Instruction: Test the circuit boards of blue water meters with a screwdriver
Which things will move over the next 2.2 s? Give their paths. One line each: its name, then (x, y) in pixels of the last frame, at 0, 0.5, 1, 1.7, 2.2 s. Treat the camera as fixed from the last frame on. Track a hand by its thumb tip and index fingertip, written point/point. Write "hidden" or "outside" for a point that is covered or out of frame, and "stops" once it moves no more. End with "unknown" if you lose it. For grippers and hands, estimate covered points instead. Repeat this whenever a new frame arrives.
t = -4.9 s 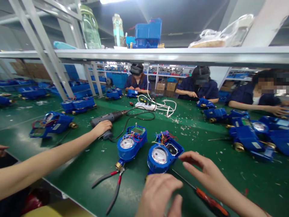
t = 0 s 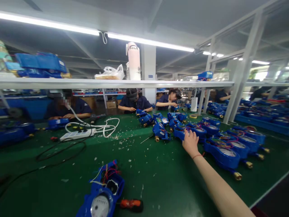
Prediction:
blue water meter: (104, 193) (109, 196) outside outside outside
blue water meter: (190, 133) (175, 140) stops

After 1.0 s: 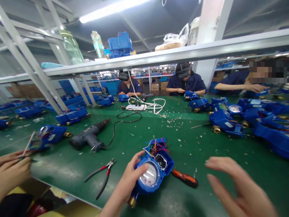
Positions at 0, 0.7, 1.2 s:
blue water meter: (153, 169) (133, 183) (135, 178)
left hand: (148, 164)/(144, 153) (126, 178)/(123, 156) (127, 170)/(127, 157)
right hand: (201, 182)/(196, 169) (158, 148)/(150, 153) (164, 164)/(164, 145)

